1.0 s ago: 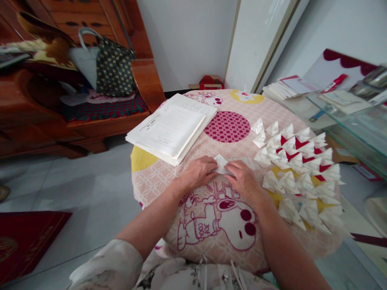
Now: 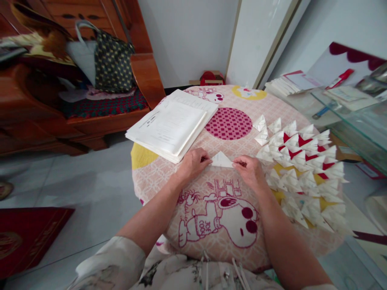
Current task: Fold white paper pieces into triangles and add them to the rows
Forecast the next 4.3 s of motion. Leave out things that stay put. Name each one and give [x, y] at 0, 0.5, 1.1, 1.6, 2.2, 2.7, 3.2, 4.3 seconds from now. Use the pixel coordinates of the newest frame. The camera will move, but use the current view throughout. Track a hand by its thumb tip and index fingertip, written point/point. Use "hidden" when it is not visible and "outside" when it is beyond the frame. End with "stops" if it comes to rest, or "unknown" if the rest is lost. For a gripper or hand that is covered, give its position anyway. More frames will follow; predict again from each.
white paper piece: [221, 160] [221, 160] [221, 161] [221, 160] [221, 160] [224, 160] [220, 158] [226, 153]
left hand: [209, 161]/[208, 163] [209, 161]/[207, 163] [209, 161]/[207, 163] [209, 161]/[207, 163] [209, 160]/[212, 160] [214, 170]/[223, 166] [212, 168]/[218, 169] [211, 158]/[210, 150]
right hand: [234, 164]/[231, 164] [233, 163]/[231, 166] [234, 163]/[231, 166] [234, 163]/[231, 166] [233, 163]/[231, 166] [238, 161]/[233, 160] [222, 164]/[221, 165] [233, 160]/[235, 163]

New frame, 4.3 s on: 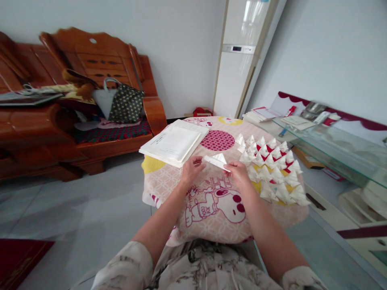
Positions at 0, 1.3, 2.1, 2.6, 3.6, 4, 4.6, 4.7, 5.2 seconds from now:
white paper piece: [218, 161] [215, 180] [225, 180] [222, 182] [221, 185] [214, 190] [218, 194] [218, 196] [219, 201]
left hand: [206, 166]/[205, 160] [203, 170]/[199, 172] [223, 184]/[221, 178] [220, 183]/[218, 181] [219, 180]/[216, 183] [215, 180]/[211, 185] [223, 187]/[220, 187] [224, 188]/[221, 186] [228, 197]/[225, 190]
right hand: [223, 165]/[225, 168] [217, 192]/[217, 195] [231, 184]/[227, 193] [227, 189]/[222, 193] [217, 193]/[218, 204] [227, 192]/[223, 181] [226, 190]/[226, 189] [226, 191]/[227, 190] [230, 191]/[228, 191]

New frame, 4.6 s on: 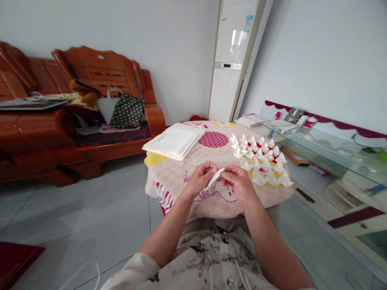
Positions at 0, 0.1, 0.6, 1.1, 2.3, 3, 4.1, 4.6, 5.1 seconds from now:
white paper piece: [215, 178] [214, 179] [216, 183] [218, 181] [218, 187] [217, 188] [223, 174] [220, 180] [222, 187]
left hand: [219, 170]/[217, 173] [220, 170]/[217, 172] [223, 177]/[220, 175] [221, 173]/[217, 177] [225, 176]/[222, 180] [226, 180]/[221, 176] [211, 177]/[216, 159] [218, 174]/[221, 161] [225, 178]/[225, 169]
right hand: [221, 173]/[222, 173] [222, 173]/[222, 174] [225, 173]/[223, 175] [225, 173]/[225, 177] [222, 179]/[225, 181] [220, 186]/[220, 171] [235, 173]/[237, 166] [228, 178]/[227, 174] [225, 180]/[223, 176]

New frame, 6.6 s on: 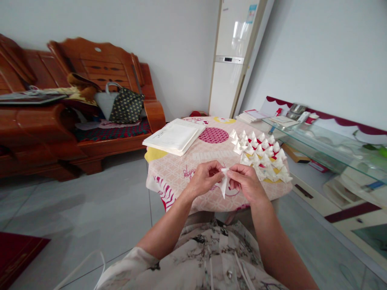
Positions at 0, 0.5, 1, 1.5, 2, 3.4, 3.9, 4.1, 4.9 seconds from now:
white paper piece: [224, 182] [226, 185] [224, 184] [224, 183] [214, 165] [217, 164] [216, 165] [220, 165] [222, 166]
left hand: [227, 174]/[223, 175] [228, 175]/[223, 178] [226, 171]/[227, 173] [228, 175]/[224, 179] [210, 157]/[206, 164] [218, 165]/[212, 167] [219, 166]/[212, 167] [219, 166]/[213, 164] [219, 165]/[216, 161]
right hand: [226, 172]/[228, 177] [226, 175]/[229, 179] [226, 177]/[230, 181] [224, 174]/[231, 183] [234, 163]/[231, 173] [223, 172]/[220, 173] [223, 173]/[219, 181] [226, 171]/[222, 180] [223, 176]/[218, 179]

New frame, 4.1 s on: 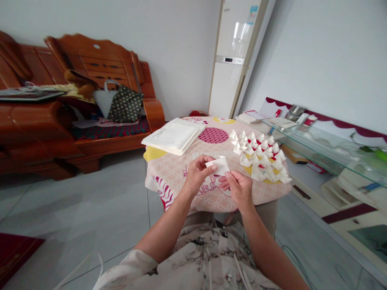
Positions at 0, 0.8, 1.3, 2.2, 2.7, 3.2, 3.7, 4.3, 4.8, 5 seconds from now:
white paper piece: [220, 166] [221, 166] [222, 173] [220, 181] [228, 171] [228, 175] [221, 177] [213, 164] stops
left hand: [219, 167]/[213, 164] [219, 166]/[216, 162] [222, 168]/[218, 166] [224, 174]/[220, 166] [225, 175]/[223, 174] [227, 174]/[220, 180] [222, 168]/[214, 174] [206, 163]/[205, 163] [205, 167]/[215, 167] [206, 168]/[215, 168]
right hand: [226, 172]/[222, 180] [222, 176]/[217, 180] [227, 173]/[226, 180] [225, 174]/[221, 170] [236, 170]/[234, 169] [235, 171]/[234, 171] [225, 169]/[224, 174] [215, 158]/[218, 163] [217, 160]/[216, 162] [218, 165]/[217, 167]

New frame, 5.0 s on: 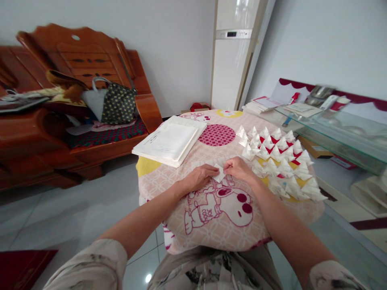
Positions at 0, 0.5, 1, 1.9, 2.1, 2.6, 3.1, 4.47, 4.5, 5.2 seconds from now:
left hand: [210, 176]/[221, 175] [211, 178]/[221, 177] [210, 177]/[221, 177] [209, 173]/[220, 175] [210, 173]/[221, 174] [207, 174]/[217, 161] [213, 174]/[219, 161] [218, 183]/[221, 176] stops

